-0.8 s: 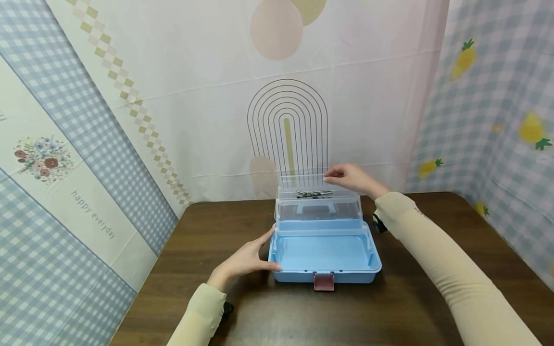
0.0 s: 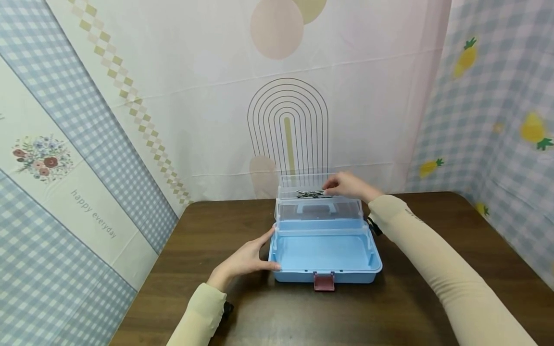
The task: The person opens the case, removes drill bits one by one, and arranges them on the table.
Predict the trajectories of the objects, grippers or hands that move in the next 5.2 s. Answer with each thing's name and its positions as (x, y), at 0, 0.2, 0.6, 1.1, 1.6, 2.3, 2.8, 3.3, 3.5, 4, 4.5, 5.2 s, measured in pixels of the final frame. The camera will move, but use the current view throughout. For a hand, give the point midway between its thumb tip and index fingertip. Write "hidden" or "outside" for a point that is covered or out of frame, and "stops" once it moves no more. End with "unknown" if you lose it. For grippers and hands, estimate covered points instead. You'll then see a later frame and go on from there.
black drill bit with silver shank: hidden hidden hidden hidden hidden (318, 192) (321, 191) (325, 190) (329, 190) (339, 190) (357, 183) (389, 183)
right hand: (325, 192) (323, 194) (323, 195) (323, 196) (324, 197) (331, 195) (333, 193) (338, 191) (343, 189) (353, 189) (371, 185) (401, 183)

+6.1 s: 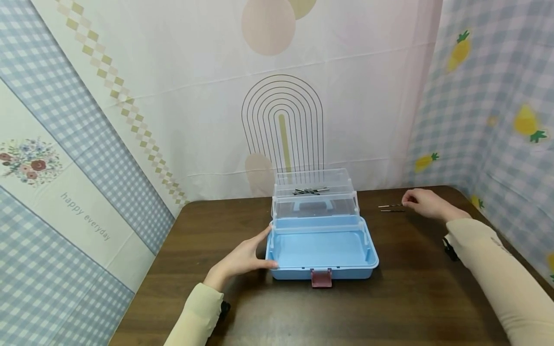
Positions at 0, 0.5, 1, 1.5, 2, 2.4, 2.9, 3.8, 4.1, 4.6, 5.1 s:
black drill bit with silver shank: (392, 206) (393, 216) (396, 220) (396, 220) (396, 220) (396, 220) (396, 220) (396, 221) (396, 221) (396, 221) hidden
right hand: (404, 204) (405, 213) (406, 219) (408, 220) (408, 220) (408, 220) (408, 219) (397, 191) (380, 181) (347, 174) (331, 179)

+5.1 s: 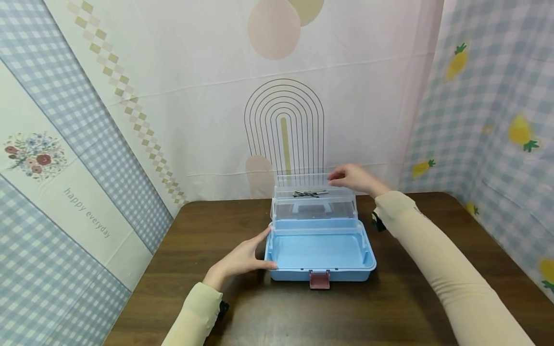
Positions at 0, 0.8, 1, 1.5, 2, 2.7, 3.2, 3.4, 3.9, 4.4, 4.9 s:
right hand: (330, 181) (321, 191) (320, 194) (318, 199) (315, 201) (317, 196) (317, 199) (318, 199) (321, 194) (325, 189) (325, 189)

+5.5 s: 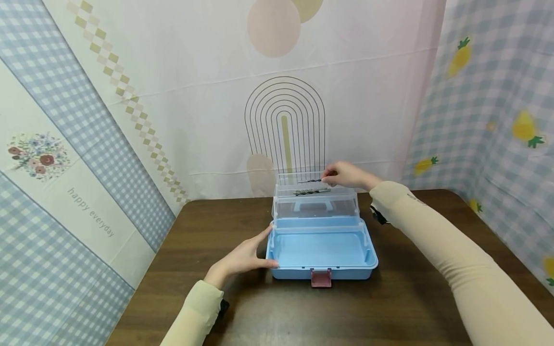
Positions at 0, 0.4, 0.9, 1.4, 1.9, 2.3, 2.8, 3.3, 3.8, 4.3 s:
black drill bit with silver shank: (312, 181) (318, 174) (334, 170) (350, 170) (368, 169) (377, 172) (386, 189) (391, 204) (392, 218) (394, 222)
right hand: (325, 181) (331, 173) (346, 170) (363, 170) (381, 170) (391, 172) (398, 189) (403, 205) (403, 216) (405, 220)

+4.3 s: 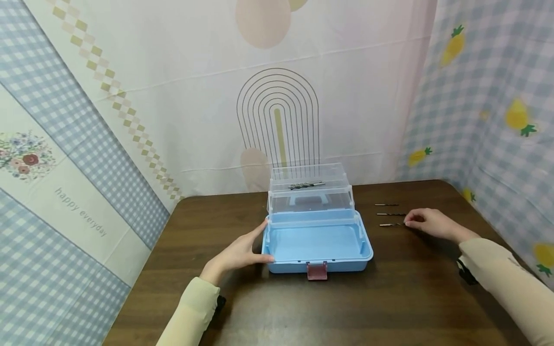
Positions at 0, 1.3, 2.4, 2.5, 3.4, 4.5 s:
right hand: (405, 223) (406, 226) (407, 227) (406, 226) (405, 224) (374, 178)

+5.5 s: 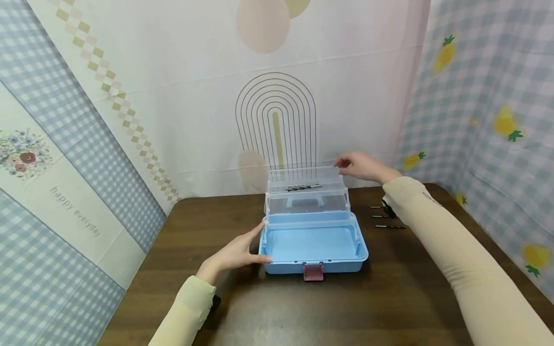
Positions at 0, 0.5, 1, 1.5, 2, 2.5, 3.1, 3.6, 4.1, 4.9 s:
thick black twist drill bit: (301, 188) (301, 188) (301, 188) (301, 188) (301, 188) (301, 188) (303, 188) (304, 187) (303, 177) (330, 154)
right hand: (338, 170) (329, 176) (327, 181) (320, 186) (318, 186) (318, 187) (321, 188) (320, 187) (320, 176) (347, 155)

